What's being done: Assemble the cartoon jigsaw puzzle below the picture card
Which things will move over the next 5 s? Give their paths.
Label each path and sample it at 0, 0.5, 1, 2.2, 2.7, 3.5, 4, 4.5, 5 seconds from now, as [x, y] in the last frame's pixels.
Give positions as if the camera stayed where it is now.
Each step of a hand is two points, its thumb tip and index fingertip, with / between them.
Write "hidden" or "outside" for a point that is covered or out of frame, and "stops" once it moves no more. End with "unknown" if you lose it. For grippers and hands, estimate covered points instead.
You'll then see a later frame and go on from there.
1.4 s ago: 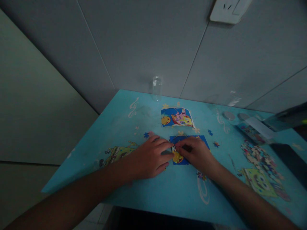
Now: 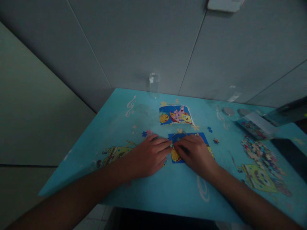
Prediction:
yellow puzzle piece: [162, 165] [162, 165] [162, 165] [162, 165] [162, 165] [162, 165] [162, 165] [162, 165] [168, 161]
left hand: [167, 160]/[174, 151] [166, 160]/[172, 152] [168, 161]/[172, 155] [165, 156]/[172, 153] [164, 154]/[174, 151] [140, 122]/[145, 117] [158, 163]/[165, 152] [164, 169]/[167, 161] [170, 166]/[173, 157]
right hand: [177, 147]/[175, 148] [180, 146]/[176, 146] [186, 164]/[180, 162] [206, 148]/[199, 145] [206, 146]/[199, 144] [210, 144]/[204, 139] [208, 145]/[202, 140] [206, 146]/[200, 141] [188, 156]/[182, 152]

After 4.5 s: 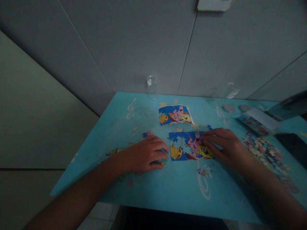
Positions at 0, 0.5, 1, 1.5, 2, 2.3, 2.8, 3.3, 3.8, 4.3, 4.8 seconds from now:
yellow puzzle piece: [163, 164] [169, 160] [174, 151] stops
left hand: [165, 168]/[167, 161] [170, 165]/[173, 157] [174, 155]/[175, 148] [170, 159]/[174, 156] [172, 162]/[175, 155] [172, 161]/[175, 156] [172, 161]/[175, 156] [172, 161]/[176, 155] [174, 162]/[175, 156] [176, 162]/[177, 153] [178, 163]/[178, 144]
right hand: [206, 144]/[200, 139] [187, 155]/[182, 151] [179, 150]/[176, 144] [179, 145]/[174, 142] [179, 145]/[175, 142] [179, 149]/[176, 149] [178, 153]/[173, 148] [178, 153]/[173, 148] [177, 154]/[171, 148] [181, 150]/[173, 140] [182, 147]/[176, 141]

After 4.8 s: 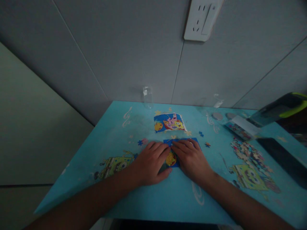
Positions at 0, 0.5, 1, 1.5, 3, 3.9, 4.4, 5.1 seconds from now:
left hand: [173, 170]/[172, 151] [172, 168]/[173, 151] [169, 161]/[174, 150] [168, 160]/[174, 150] [167, 166]/[172, 155] stops
right hand: [176, 154]/[170, 148] [177, 153]/[170, 147] [177, 160]/[170, 156] [176, 160]/[169, 155] stops

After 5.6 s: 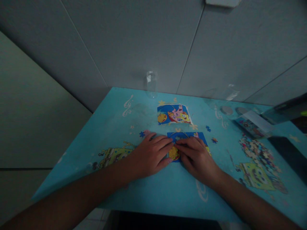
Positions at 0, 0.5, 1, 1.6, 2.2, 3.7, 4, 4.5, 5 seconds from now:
left hand: [172, 160]/[176, 147] [172, 159]/[176, 147] [171, 159]/[175, 146] [170, 157]/[175, 147] [170, 159]/[174, 151] [174, 160]/[179, 154] [174, 159]/[178, 153] [176, 159]/[180, 153] [133, 109]/[138, 105]
right hand: [182, 153]/[173, 147] [182, 153]/[173, 147] [182, 153]/[173, 147] [181, 152]/[171, 145] [179, 150]/[171, 144] [227, 178]/[214, 169] [215, 181]/[204, 172] [200, 171]/[191, 159] [212, 127]/[205, 124]

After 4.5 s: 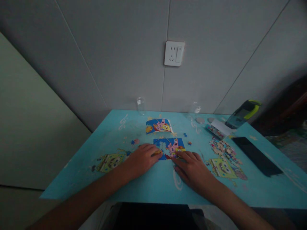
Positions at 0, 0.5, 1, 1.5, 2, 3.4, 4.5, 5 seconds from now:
blue and orange puzzle piece: hidden [141, 146] [141, 146] [141, 147] [146, 138] [131, 135] [140, 139] [142, 141]
left hand: [159, 160]/[163, 156] [126, 124]/[130, 121] [137, 142]/[141, 136] [142, 147]/[141, 148] [146, 140]/[147, 140] [129, 136]/[131, 137] [138, 140]/[140, 140] [140, 143]/[143, 143]
right hand: [177, 167]/[170, 158] [183, 132]/[181, 131] [185, 141]/[182, 139] [182, 141]/[178, 140] [178, 143]/[175, 142] [196, 131]/[195, 131] [192, 145]/[190, 144] [189, 144]/[189, 144]

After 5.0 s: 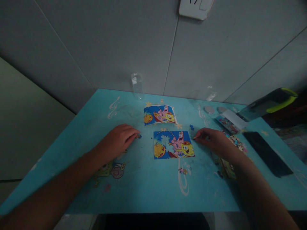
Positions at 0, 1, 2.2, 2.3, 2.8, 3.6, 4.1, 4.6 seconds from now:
blue and orange puzzle piece: [139, 136] [143, 142] [144, 147] stops
dark red multicolored puzzle piece: [195, 138] [176, 143] [200, 135] stops
blue puzzle piece: [192, 127] [192, 127] [192, 127] [192, 127] [192, 127] [170, 138] [165, 138] [165, 140]
left hand: [137, 136]/[141, 135] [142, 142]/[147, 140] [141, 142]/[148, 136] [141, 142]/[148, 137] [143, 143]/[149, 139] [147, 147]/[153, 144] [147, 150]/[153, 147] [147, 151]/[153, 147]
right hand: [196, 138]/[196, 138] [180, 146]/[173, 143] [197, 136]/[191, 135] [197, 135]/[191, 133] [194, 130]/[193, 127] [172, 139]/[170, 138] [168, 138]/[165, 139] [168, 142]/[166, 140]

